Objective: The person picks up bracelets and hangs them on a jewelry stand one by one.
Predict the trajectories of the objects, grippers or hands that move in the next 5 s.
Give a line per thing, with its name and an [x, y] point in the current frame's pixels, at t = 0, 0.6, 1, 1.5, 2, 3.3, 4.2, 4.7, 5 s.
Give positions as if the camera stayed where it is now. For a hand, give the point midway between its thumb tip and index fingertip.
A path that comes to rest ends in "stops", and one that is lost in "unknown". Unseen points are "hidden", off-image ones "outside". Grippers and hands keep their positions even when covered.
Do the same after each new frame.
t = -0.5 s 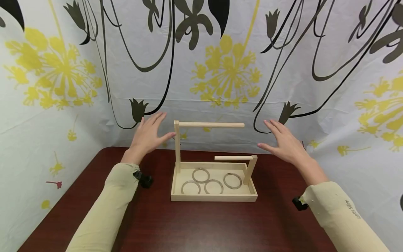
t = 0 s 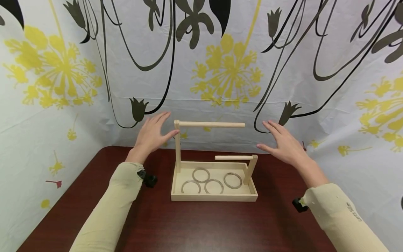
left hand: [178, 122] [181, 122] [183, 122] [185, 124] [185, 124] [183, 124] [184, 125] stops
right hand: [264, 134] [260, 135] [256, 137] [252, 142] [248, 145] [234, 157] [215, 170] [204, 178] [202, 181]

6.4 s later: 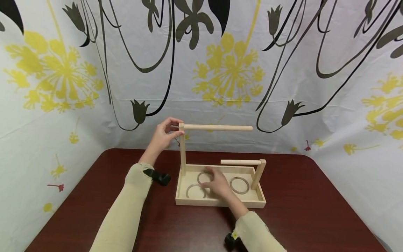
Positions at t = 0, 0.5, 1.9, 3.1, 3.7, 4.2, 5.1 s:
translucent pinkish bangle bracelet: [206, 179] [206, 179] [200, 173] [198, 164] [213, 150] [231, 142] [250, 132]
right hand: [207, 177] [208, 180] [199, 172] [199, 162] [214, 149] [233, 141] [254, 130]

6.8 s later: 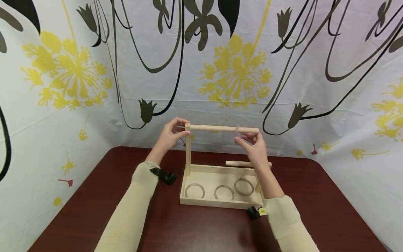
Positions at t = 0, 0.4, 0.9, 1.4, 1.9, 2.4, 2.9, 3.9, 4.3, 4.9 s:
translucent pinkish bangle bracelet: [237, 134] [231, 135] [228, 134] stops
right hand: [245, 134] [241, 134] [236, 134] [234, 135] [234, 135] [235, 135] [235, 136] [238, 140] [239, 143] [235, 150]

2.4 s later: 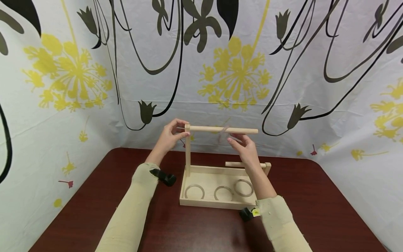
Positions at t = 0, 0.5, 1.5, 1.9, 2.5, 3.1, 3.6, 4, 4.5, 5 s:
right hand: [234, 136] [234, 136] [237, 141] [238, 144] [234, 151] [224, 159] [215, 166] [211, 171] [208, 175] [203, 179]

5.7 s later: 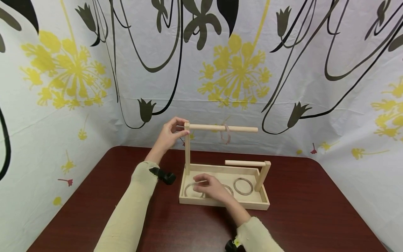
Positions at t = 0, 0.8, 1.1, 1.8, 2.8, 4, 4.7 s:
translucent pinkish bangle bracelet: [194, 190] [194, 190] [194, 190] [196, 188] [196, 182] [195, 180] [193, 176]
right hand: [198, 183] [192, 190] [193, 190] [196, 191] [196, 181] [195, 179] [193, 176]

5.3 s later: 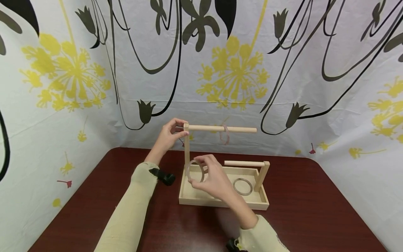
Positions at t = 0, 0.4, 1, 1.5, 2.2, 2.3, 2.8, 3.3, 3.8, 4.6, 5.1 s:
translucent pinkish bangle bracelet: [195, 172] [203, 163] [227, 142] [250, 127] [252, 130] [251, 130] [246, 131] [243, 132] [241, 133] stops
right hand: [195, 171] [203, 162] [228, 141] [251, 125] [253, 127] [253, 128] [248, 128] [247, 128] [245, 129] [249, 130] [257, 132]

